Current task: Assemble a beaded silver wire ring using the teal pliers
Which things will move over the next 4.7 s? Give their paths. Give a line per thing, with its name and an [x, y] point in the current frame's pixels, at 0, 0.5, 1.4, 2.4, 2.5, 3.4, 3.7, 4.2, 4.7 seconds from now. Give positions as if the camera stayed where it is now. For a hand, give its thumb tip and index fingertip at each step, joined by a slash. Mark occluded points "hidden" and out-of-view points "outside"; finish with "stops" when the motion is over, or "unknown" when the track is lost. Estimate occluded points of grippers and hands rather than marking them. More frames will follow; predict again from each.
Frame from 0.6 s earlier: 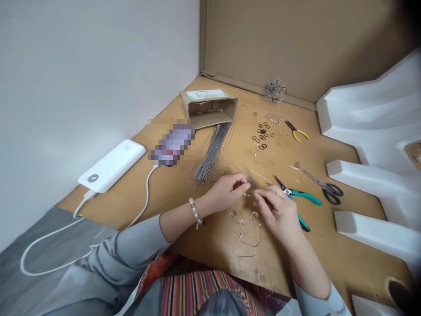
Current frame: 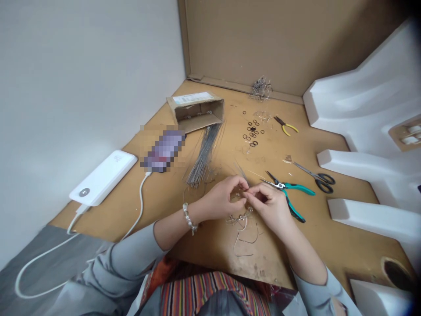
beaded silver wire ring: [239, 211] [242, 207] [244, 204] [244, 206] [244, 205] [240, 207] [237, 206] [230, 208] [226, 214]
teal-handled needle-nose pliers: [285, 187] [285, 187] [285, 187] [285, 187] [285, 187] [285, 187] [285, 187] [283, 189] [284, 204]
left hand: [245, 198]/[248, 192] [243, 187]/[242, 191] [241, 183]/[246, 184] [240, 186]/[244, 190] [240, 185]/[244, 187] [241, 181]/[240, 179] [241, 181]/[241, 180] [238, 180]/[238, 181] [238, 189]/[240, 188]
right hand: [245, 193]/[247, 197] [254, 188]/[256, 180] [247, 189]/[247, 186] [251, 193]/[247, 192] [251, 192]/[246, 192] [246, 192]/[245, 194] [244, 192]/[242, 196] [286, 202]/[292, 182] [287, 211]/[278, 197]

